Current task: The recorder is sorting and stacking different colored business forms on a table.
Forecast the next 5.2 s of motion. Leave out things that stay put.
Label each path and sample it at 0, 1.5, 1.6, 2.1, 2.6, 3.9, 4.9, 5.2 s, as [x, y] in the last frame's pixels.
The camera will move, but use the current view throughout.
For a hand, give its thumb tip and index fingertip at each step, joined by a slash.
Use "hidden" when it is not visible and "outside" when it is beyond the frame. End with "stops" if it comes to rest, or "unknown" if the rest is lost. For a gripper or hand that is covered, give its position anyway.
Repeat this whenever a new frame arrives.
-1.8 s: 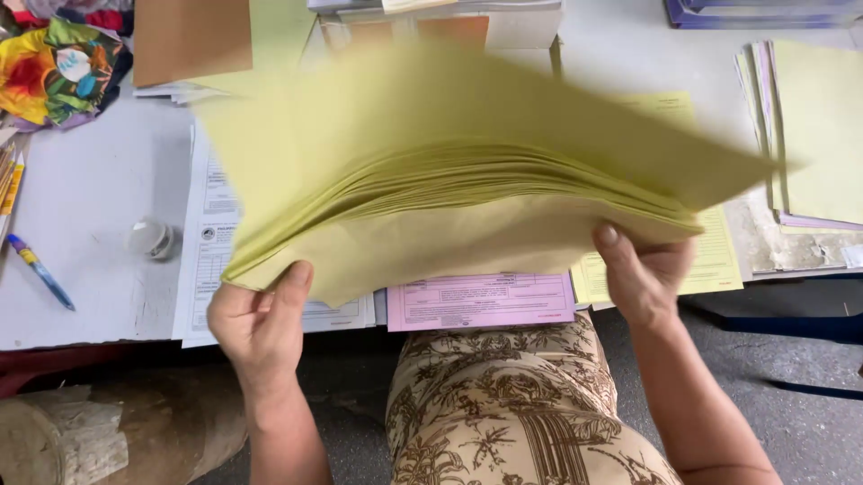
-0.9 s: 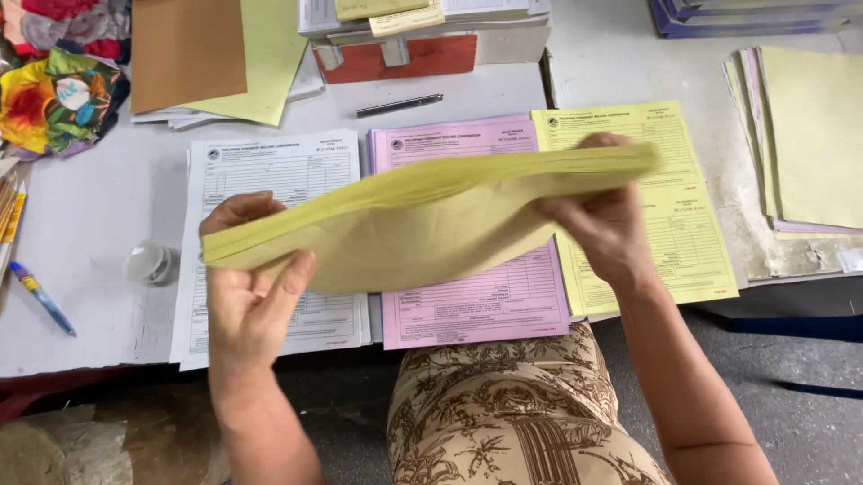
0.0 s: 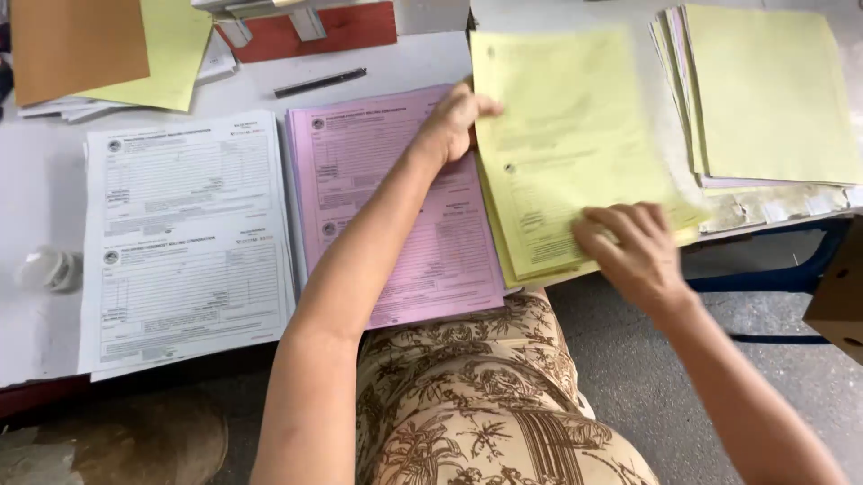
stack of yellow forms: [573, 151] [545, 178] stops
stack of pink forms: [411, 222] [411, 222] [411, 222] [390, 265] [381, 142] [333, 170] [325, 218] [275, 289]
left hand: [504, 102]/[506, 95] [262, 350]/[255, 309] [262, 349]/[259, 311] [319, 317]/[265, 264] [293, 222]/[199, 156] [147, 293]/[143, 271] [184, 271]/[218, 243] [138, 247]/[140, 224]
right hand: [589, 236]/[574, 221] [418, 345]/[373, 295] [404, 342]/[366, 301] [388, 290]/[375, 275] [404, 179]/[375, 160] [523, 147]/[500, 146] [310, 176]/[305, 160] [311, 275]/[240, 284]

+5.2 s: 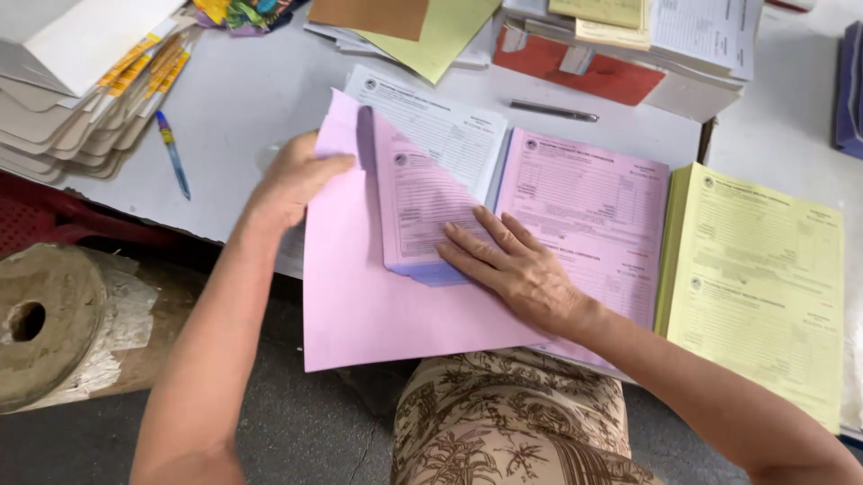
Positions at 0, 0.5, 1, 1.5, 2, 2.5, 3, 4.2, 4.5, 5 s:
stack of pink forms: [405, 249] [437, 256] [427, 170] [421, 230] [378, 151] [408, 226] [452, 243] [405, 163] [450, 184] [408, 232]
left hand: [351, 162]/[357, 143] [381, 250]/[329, 165] [300, 240]/[306, 219] [301, 260]/[257, 208] [280, 204]/[272, 185] [345, 189]/[341, 173] [365, 255]/[367, 185] [287, 213]/[219, 163] [363, 182]/[369, 132] [345, 189]/[341, 147]
right hand: [482, 261]/[437, 241] [524, 236]/[540, 186] [583, 185]/[564, 175] [562, 215]/[556, 199] [513, 164]/[524, 129] [520, 235]/[488, 182] [524, 210]/[529, 170] [515, 174]/[533, 132] [517, 150]/[523, 134] [504, 235]/[457, 211]

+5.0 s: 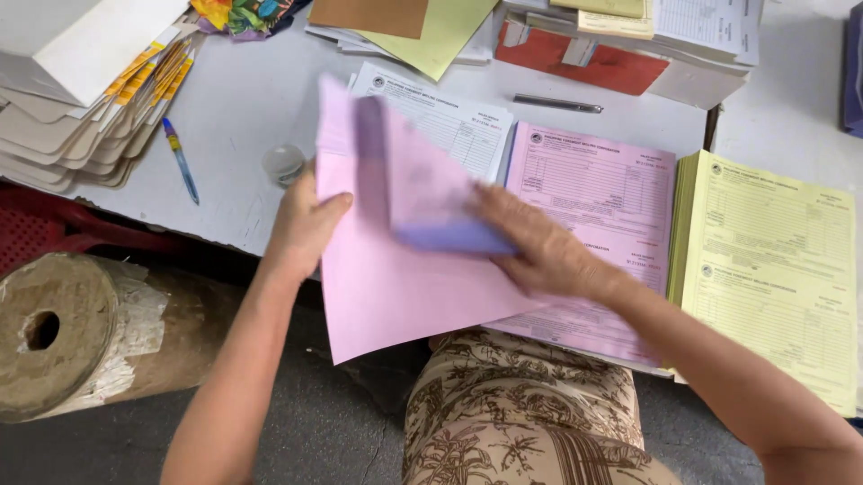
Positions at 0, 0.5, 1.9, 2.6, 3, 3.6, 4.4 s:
stack of pink forms: [411, 236] [426, 247] [413, 264] [419, 261] [410, 228] [431, 237] [399, 187]
left hand: [349, 195]/[344, 153] [351, 248]/[339, 216] [344, 284]/[339, 261] [341, 280]/[333, 254] [332, 256]/[319, 225] [312, 241]/[325, 232] [268, 217]/[218, 189]
right hand: [508, 237]/[460, 214] [519, 211]/[501, 155] [395, 150]/[399, 88] [414, 124]/[427, 65] [516, 161]/[522, 138] [536, 164]/[521, 161] [542, 166]/[558, 135]

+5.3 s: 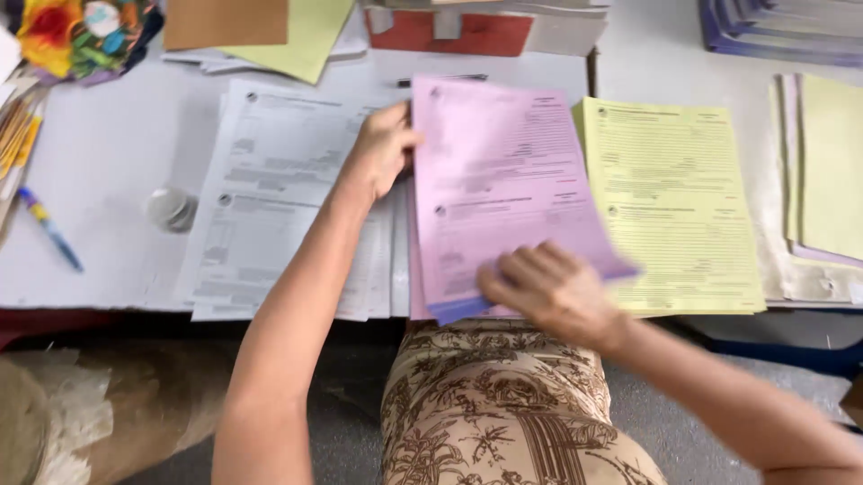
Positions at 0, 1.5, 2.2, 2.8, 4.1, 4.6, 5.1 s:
stack of pink forms: [506, 195] [463, 220] stops
stack of white forms: [276, 195] [276, 195] [284, 195] [296, 204] [530, 196] [517, 215] [517, 215]
small clear plastic cup: [171, 209] [163, 206] [101, 232] stops
left hand: [422, 132]/[435, 106] [183, 219]/[169, 179] [172, 340]/[149, 315] [198, 317]/[164, 282] [264, 244]/[215, 208] [333, 439]/[333, 438] [373, 376]/[372, 371]
right hand: [509, 277]/[484, 272] [292, 329]/[251, 279] [252, 302]/[267, 294] [258, 323]/[218, 267] [604, 178]/[630, 139] unknown

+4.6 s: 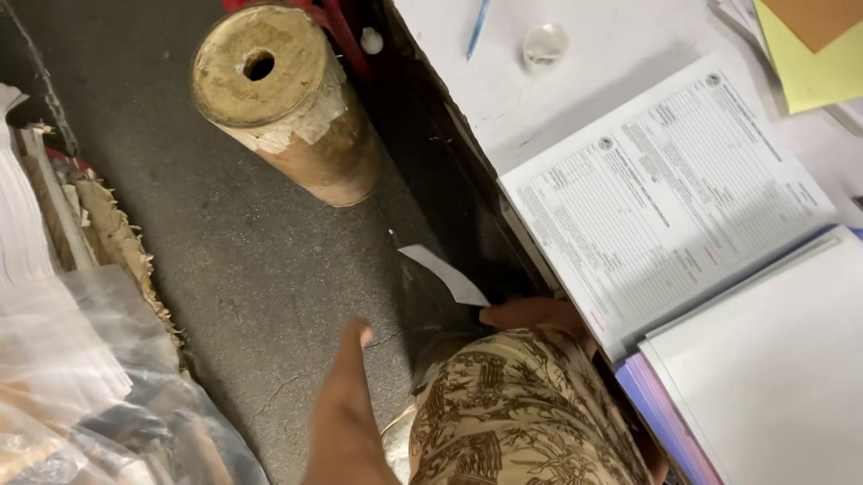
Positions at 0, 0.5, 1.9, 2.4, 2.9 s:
left hand: [367, 320]/[365, 319] [433, 315]/[434, 311] [469, 306]/[462, 301] [485, 326]/[478, 320] [470, 431]/[466, 425]

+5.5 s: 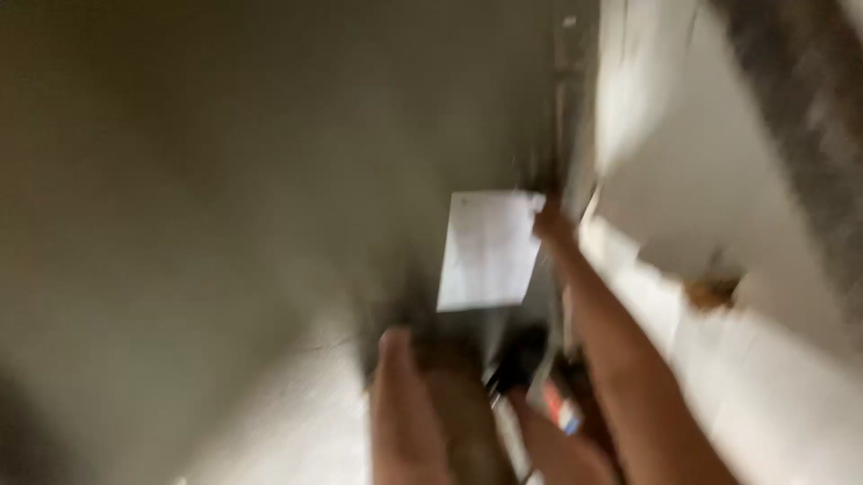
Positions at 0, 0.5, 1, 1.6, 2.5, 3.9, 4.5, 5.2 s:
single white form: [488, 251] [437, 224] [547, 117] hidden hidden hidden hidden hidden
right hand: [527, 207]/[519, 193] [488, 215]/[485, 208] [573, 221]/[538, 192] unknown

